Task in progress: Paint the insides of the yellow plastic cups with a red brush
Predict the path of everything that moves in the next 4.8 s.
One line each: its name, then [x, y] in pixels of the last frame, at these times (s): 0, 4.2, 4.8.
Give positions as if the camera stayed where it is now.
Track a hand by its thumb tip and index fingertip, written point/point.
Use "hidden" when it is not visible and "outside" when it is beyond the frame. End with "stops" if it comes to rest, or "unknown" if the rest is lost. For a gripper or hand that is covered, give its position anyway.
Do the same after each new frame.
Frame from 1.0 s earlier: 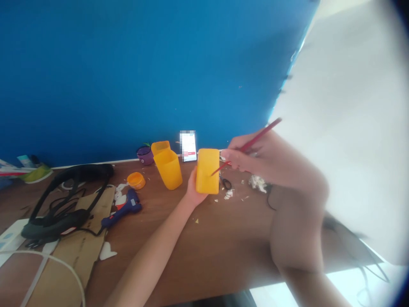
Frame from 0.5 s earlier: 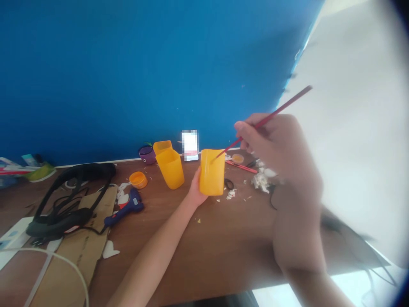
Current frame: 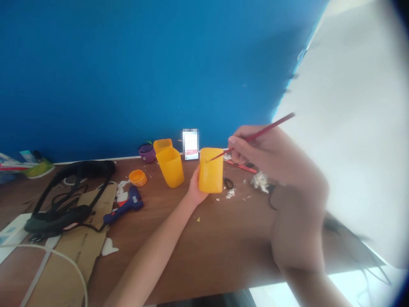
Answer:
red paintbrush: [252, 136] [246, 151] [242, 145]
right hand: [232, 139]/[237, 156] [224, 154]/[248, 170] [217, 147]/[243, 164]

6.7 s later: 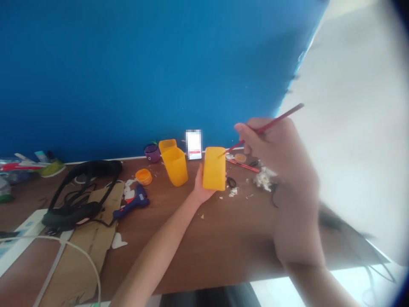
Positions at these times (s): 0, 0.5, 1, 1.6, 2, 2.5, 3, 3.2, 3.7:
yellow plastic cup: [214, 169] [215, 169] [207, 167] [114, 127] [119, 135] [120, 137] [126, 139] [124, 141] [118, 148]
red paintbrush: [261, 130] [273, 131] [261, 110] [216, 142] [213, 146] [214, 145] [216, 144] [217, 145] [236, 132]
left hand: [201, 164]/[221, 166] [202, 164]/[221, 166] [195, 152]/[222, 158] [93, 127]/[126, 120] [110, 133]/[120, 131] [114, 135]/[118, 142] [115, 137]/[122, 142] [113, 139]/[122, 140] [135, 150]/[109, 150]
right hand: [239, 128]/[254, 149] [245, 129]/[250, 150] [245, 118]/[235, 118] [202, 164]/[199, 155] [195, 165]/[194, 158] [196, 164]/[195, 156] [197, 161]/[196, 154] [199, 160]/[197, 154] [208, 133]/[209, 133]

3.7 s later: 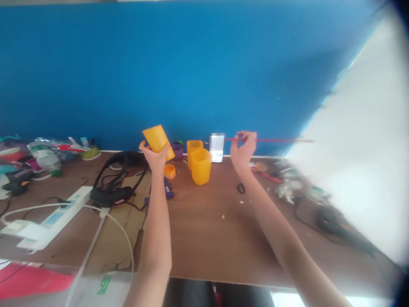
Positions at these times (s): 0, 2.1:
yellow plastic cup: [158, 142] [161, 154]
red paintbrush: [268, 140] [332, 153]
left hand: [167, 146]/[146, 143] [125, 133]/[115, 130]
right hand: [238, 138]/[240, 138] [328, 164]/[316, 161]

